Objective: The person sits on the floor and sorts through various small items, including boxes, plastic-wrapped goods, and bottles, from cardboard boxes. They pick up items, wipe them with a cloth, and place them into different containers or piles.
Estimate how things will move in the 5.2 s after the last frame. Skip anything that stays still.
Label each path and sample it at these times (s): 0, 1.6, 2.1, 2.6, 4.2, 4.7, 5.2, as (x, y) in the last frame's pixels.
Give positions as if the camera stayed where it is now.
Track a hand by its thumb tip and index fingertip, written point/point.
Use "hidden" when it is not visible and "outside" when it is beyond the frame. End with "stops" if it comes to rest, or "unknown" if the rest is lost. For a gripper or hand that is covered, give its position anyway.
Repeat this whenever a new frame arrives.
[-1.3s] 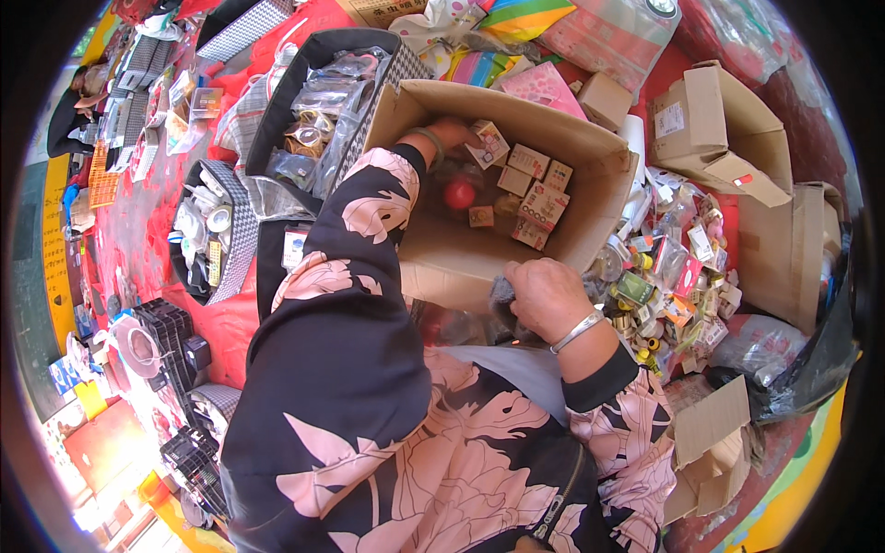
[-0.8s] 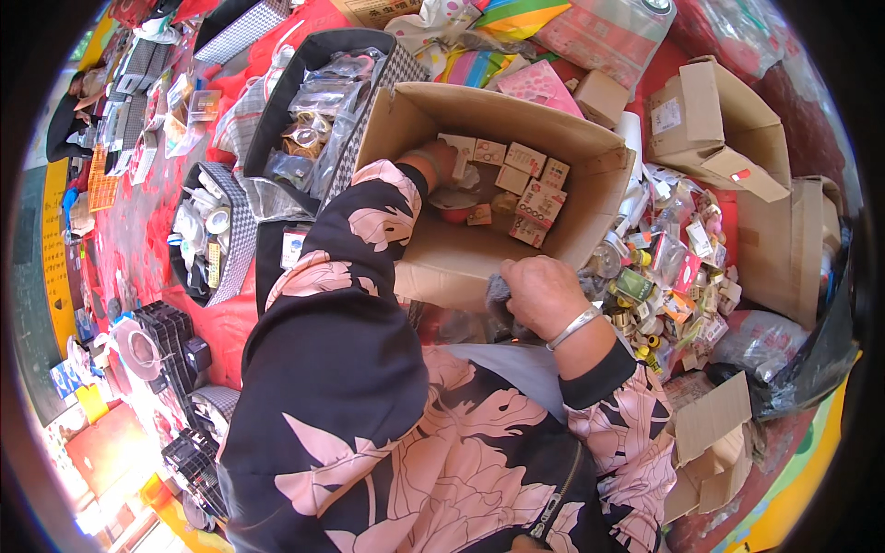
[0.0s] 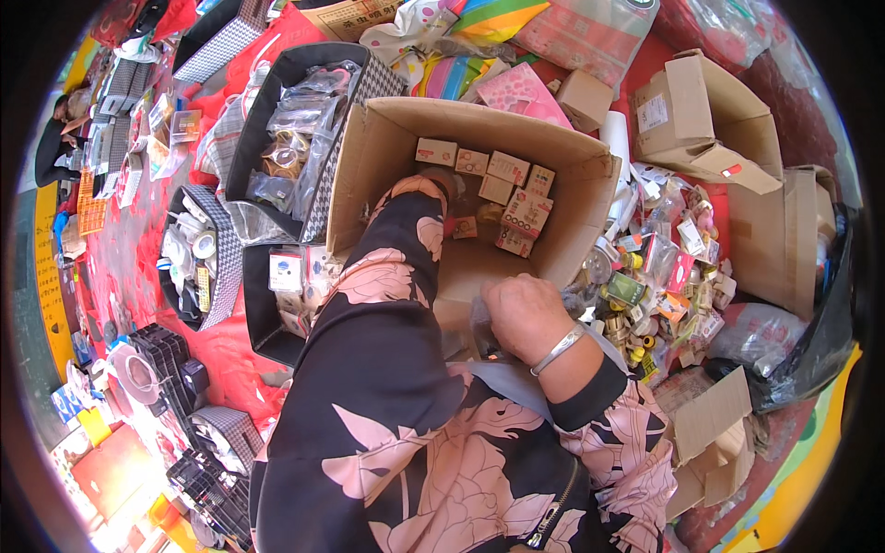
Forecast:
plastic-wrapped flower-shaped item: (465, 194) (538, 186) (518, 187) stops
left hand: (456, 194)/(454, 182) (495, 175)/(505, 167) (428, 199)/(421, 187) (444, 186)/(437, 175) (451, 197)/(431, 168) (456, 182)/(428, 155) (445, 199)/(445, 166)

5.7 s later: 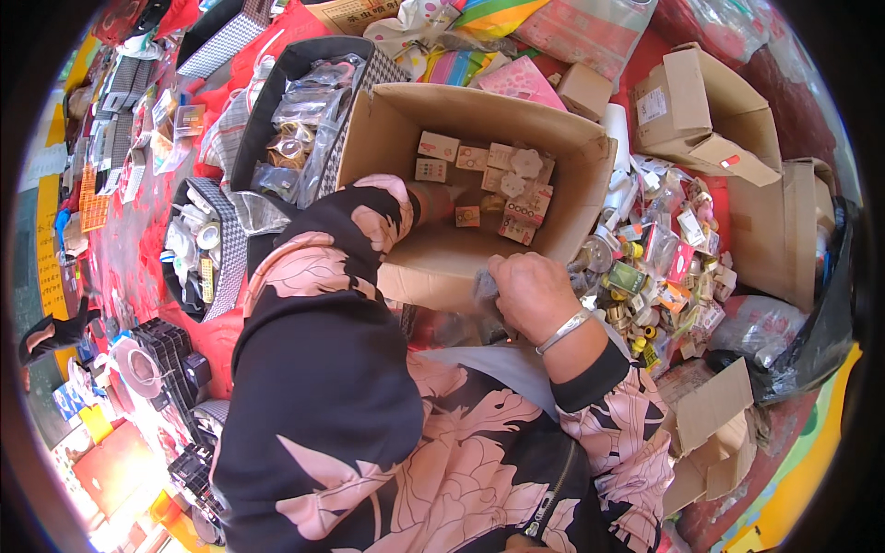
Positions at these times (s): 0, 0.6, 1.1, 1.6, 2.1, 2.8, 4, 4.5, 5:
grey wiping cloth: (485, 292) (490, 273) (593, 263) (599, 253) (593, 253) (584, 256) (592, 254) (587, 256) (571, 334)
pink mushroom night light in blister pack: (444, 205) (473, 170) (612, 172) (625, 172) (614, 171) (596, 171) (612, 171) (604, 170) (600, 281)
small yellow animal figure: (491, 203) (491, 203) (491, 203) (491, 203) (491, 203) (491, 203) (477, 196) (496, 210) (576, 275)
small white box with dark dots: (430, 170) (430, 170) (430, 170) (430, 170) (441, 165) (437, 168) (452, 169) stops
left hand: (446, 212)/(450, 203) (442, 159)/(452, 155) (495, 128)/(495, 138) (479, 200)/(466, 197) (482, 173)/(472, 172) (472, 174)/(468, 170) (478, 195)/(472, 185) (457, 216)/(458, 205) (551, 250)/(558, 244)
right hand: (511, 286)/(507, 275) (514, 263)/(508, 236) (632, 224)/(638, 194) (643, 227)/(653, 196) (635, 218)/(642, 192) (622, 222)/(634, 193) (633, 223)/(642, 192) (629, 218)/(639, 190) (640, 264)/(622, 232)

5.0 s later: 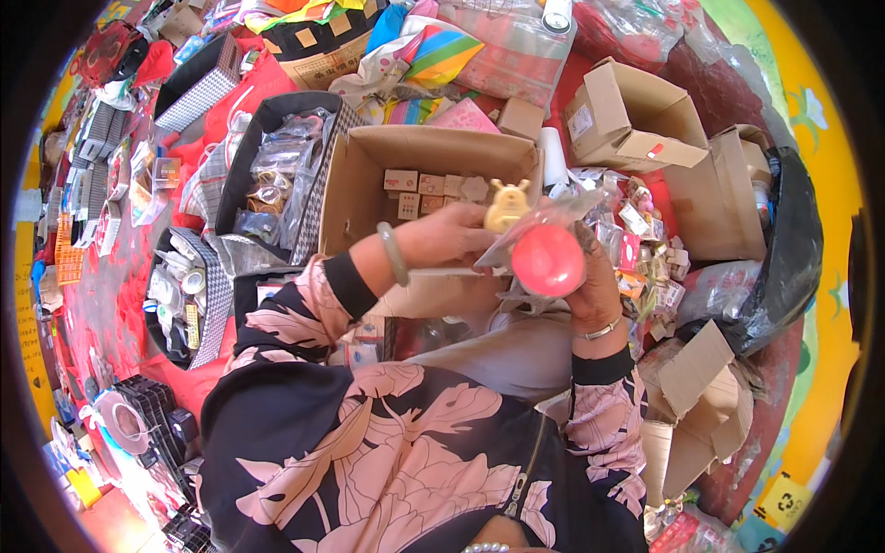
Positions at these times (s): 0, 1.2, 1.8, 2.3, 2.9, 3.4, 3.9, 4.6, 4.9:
grey wiping cloth: (532, 301) (559, 296) (585, 383) (621, 385) (633, 366) (627, 367) (633, 380) (648, 418) (645, 437)
pink mushroom night light in blister pack: (543, 249) (612, 269) (653, 371) (691, 406) (695, 381) (686, 384) (684, 390) (686, 396) (691, 454)
small yellow animal figure: (506, 205) hidden (626, 321) (668, 361) (665, 351) (657, 349) (660, 349) (688, 340) (687, 394)
plastic-wrapped flower-shaped item: (474, 189) (477, 202) (632, 278) (691, 343) (682, 328) (677, 325) (692, 338) (730, 380) (715, 383)
cardboard carton with red sticker: (635, 119) (635, 119) (635, 119) (635, 119) (648, 137) (654, 157) (645, 153) (642, 129) (642, 129)
left hand: (501, 238)/(508, 236) (465, 215)/(472, 185) (601, 290)/(622, 281) (676, 237)/(681, 207) (625, 187)/(633, 165) (615, 218)/(629, 196) (611, 213)/(618, 192) (706, 360)/(702, 358) (696, 371)/(695, 373)
right hand: (572, 231)/(555, 214) (629, 286)/(618, 261) (658, 363)/(654, 336) (674, 406)/(669, 385) (678, 382)/(667, 364) (671, 384)/(661, 364) (676, 394)/(669, 370) (693, 411)/(701, 379) (686, 451)/(696, 423)

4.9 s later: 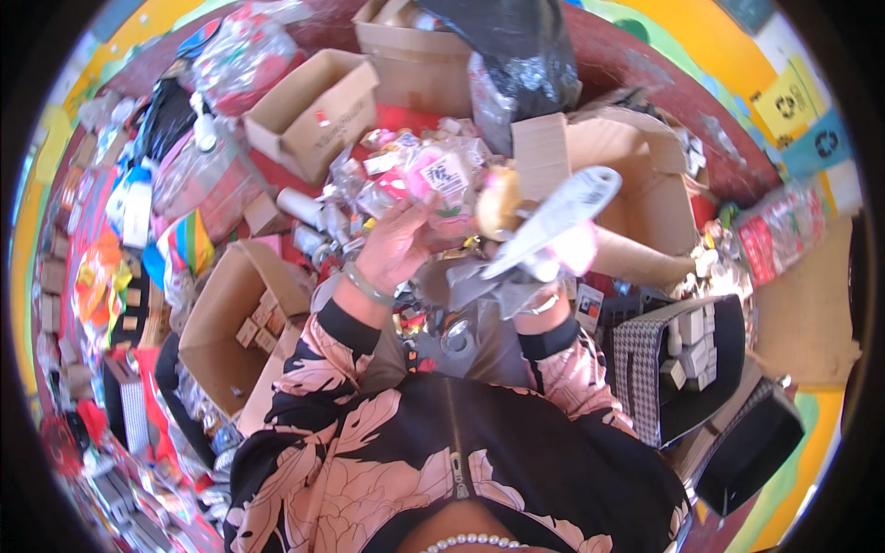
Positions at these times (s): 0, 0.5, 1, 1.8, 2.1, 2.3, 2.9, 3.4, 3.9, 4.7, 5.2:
grey wiping cloth: (477, 286) (452, 325) (429, 365) (340, 392) (320, 421) (320, 439) (310, 404) (300, 364) (309, 365) (380, 323) (429, 293)
pink mushroom night light in blister pack: (556, 229) (474, 247) (373, 317) (271, 399) (270, 439) (262, 447) (219, 493) (264, 543) (248, 542) outside outside
small yellow animal figure: (498, 203) hidden hidden hidden hidden (263, 368) (185, 430) (234, 502) (234, 502) (245, 466) (245, 463)
plastic-wrapped flower-shaped item: (442, 180) (380, 242) (327, 322) hidden hidden hidden hidden hidden hidden hidden hidden
left hand: (429, 198)/(445, 195) (371, 271)/(395, 242) (334, 314)/(376, 299) (248, 409)/(269, 379) (246, 453)/(253, 427) (242, 461)/(242, 437) (213, 506)/(204, 495) outside/(247, 552) outside/(260, 552) (253, 462)/(255, 461) (238, 470)/(243, 468)
right hand: (540, 238)/(515, 209) (495, 264)/(492, 236) (436, 347)/(418, 311) (311, 365)/(288, 339) (298, 413)/(279, 404) (295, 428)/(262, 416) (286, 393)/(260, 382) (287, 359)/(269, 349) (294, 357)/(280, 354) (353, 285)/(341, 268) (419, 265)/(414, 249)

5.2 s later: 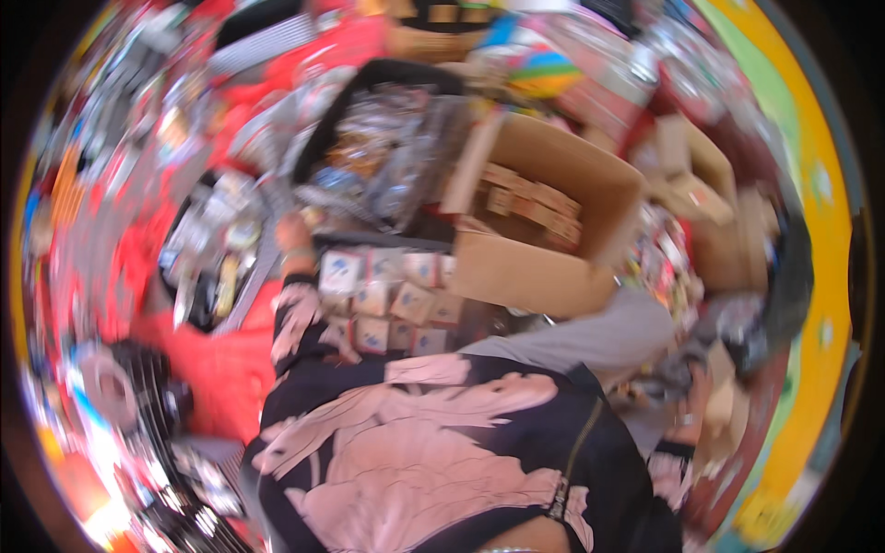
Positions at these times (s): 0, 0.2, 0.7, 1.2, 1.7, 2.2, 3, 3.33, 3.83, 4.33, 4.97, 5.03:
grey wiping cloth: (671, 376) (669, 386) (664, 383) (655, 400) (654, 393) (655, 381) (653, 387) (664, 389) (655, 385) (654, 376) (650, 356) (648, 347)
white and pink product box with black circles: hidden (563, 232) (563, 232) (563, 232) (563, 232) (563, 232) (587, 225) (638, 225) (718, 337) (737, 338) (681, 226) (633, 184)
large open cardboard box: (542, 210) (542, 210) (542, 210) (555, 213) (571, 215) (557, 214) stops
left hand: (304, 214)/(308, 218) (360, 200)/(363, 206) (642, 332)/(652, 326) (561, 291)/(567, 256) (593, 281)/(591, 271) (584, 232)/(583, 219) (566, 243)/(563, 209) (601, 232)/(598, 188) (650, 334)/(662, 276) (643, 295)/(642, 267) (587, 210)/(578, 175) (560, 174)/(543, 146)
right hand: (694, 367)/(694, 355) (693, 375)/(694, 366) (685, 379)/(678, 367) (684, 390)/(679, 384) (681, 379)/(676, 376) (677, 366)/(672, 363) (671, 377)/(667, 372) (679, 389)/(683, 375) (670, 354)/(669, 322) (685, 330)/(674, 305) (670, 322)/(668, 299) (673, 316)/(666, 301)

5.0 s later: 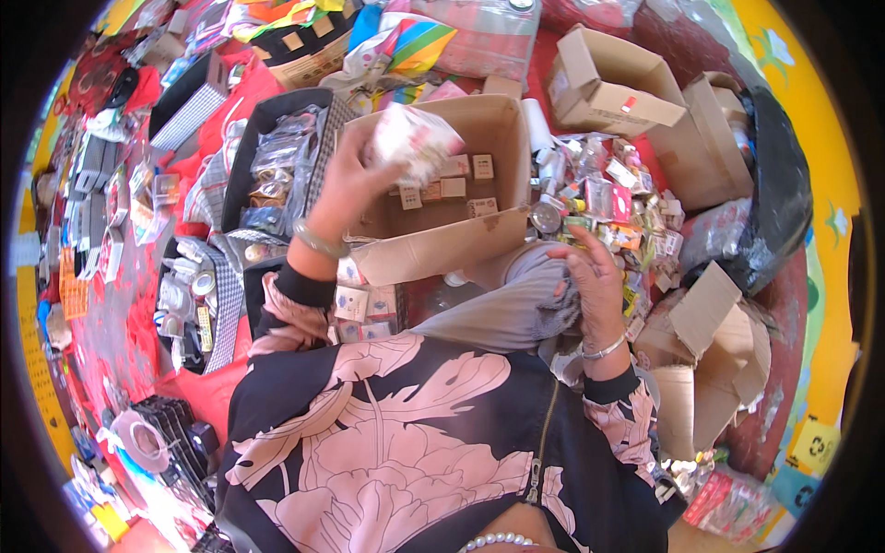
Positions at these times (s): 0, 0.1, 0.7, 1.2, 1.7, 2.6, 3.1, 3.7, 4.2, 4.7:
grey wiping cloth: (556, 307) (554, 296) (551, 293) (555, 293) (557, 282) (568, 282) (567, 282) (568, 282) (574, 277) (719, 336)
white and pink product box with black circles: (413, 144) (384, 126) hidden hidden (398, 178) (416, 162) (416, 162) (416, 162) hidden hidden
white and pink product box: (483, 209) (483, 209) (483, 209) (483, 209) (483, 209) (491, 210) (486, 184) (491, 186) hidden hidden
left hand: (405, 168)/(393, 137) (380, 144)/(365, 124) (396, 205)/(389, 197) (391, 217)/(389, 211) (399, 216)/(392, 210) (485, 218)/(492, 205) (487, 216)/(471, 194) (497, 211)/(474, 194) (466, 204)/(461, 196) (513, 148)/(499, 147)
right hand: (570, 258)/(568, 231) (578, 250)/(568, 233) (576, 257)/(561, 241) (577, 263)/(560, 250) (573, 262)/(554, 254) (577, 269)/(558, 260) (576, 269)/(558, 260) (576, 269)/(557, 261) (572, 268)/(557, 252) (730, 371)/(727, 348)

